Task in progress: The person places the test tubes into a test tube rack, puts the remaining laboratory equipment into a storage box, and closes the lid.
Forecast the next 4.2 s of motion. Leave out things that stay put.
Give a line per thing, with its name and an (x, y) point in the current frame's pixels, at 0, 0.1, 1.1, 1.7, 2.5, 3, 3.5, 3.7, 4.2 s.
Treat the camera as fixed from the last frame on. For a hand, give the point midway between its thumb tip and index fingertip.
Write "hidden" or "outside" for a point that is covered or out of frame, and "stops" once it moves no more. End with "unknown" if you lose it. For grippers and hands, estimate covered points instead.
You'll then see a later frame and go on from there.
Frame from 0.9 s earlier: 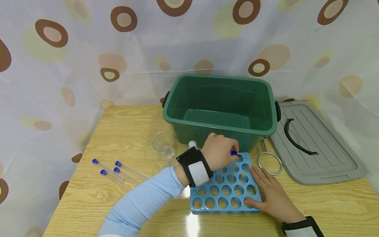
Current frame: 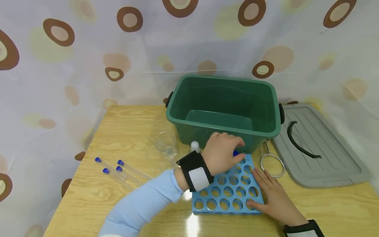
clear test tube with blue cap: (112, 170) (112, 170) (112, 170) (113, 167) (113, 161) (114, 155) (112, 137) (116, 131) hidden
left hand: (246, 150) (244, 148) (96, 152) (106, 158) (108, 149) (108, 138) (108, 118) (112, 109) unknown

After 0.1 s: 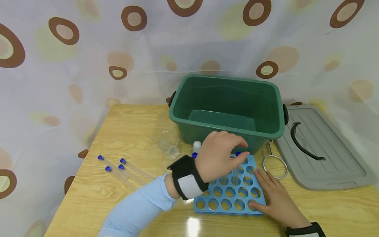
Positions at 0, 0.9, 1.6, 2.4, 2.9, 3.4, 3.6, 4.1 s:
clear test tube with blue cap: (114, 168) (114, 168) (116, 165) (115, 160) (116, 154) (115, 136) (119, 129) hidden
left hand: (248, 149) (99, 150) (108, 156) (111, 148) (111, 136) (111, 117) (115, 108) unknown

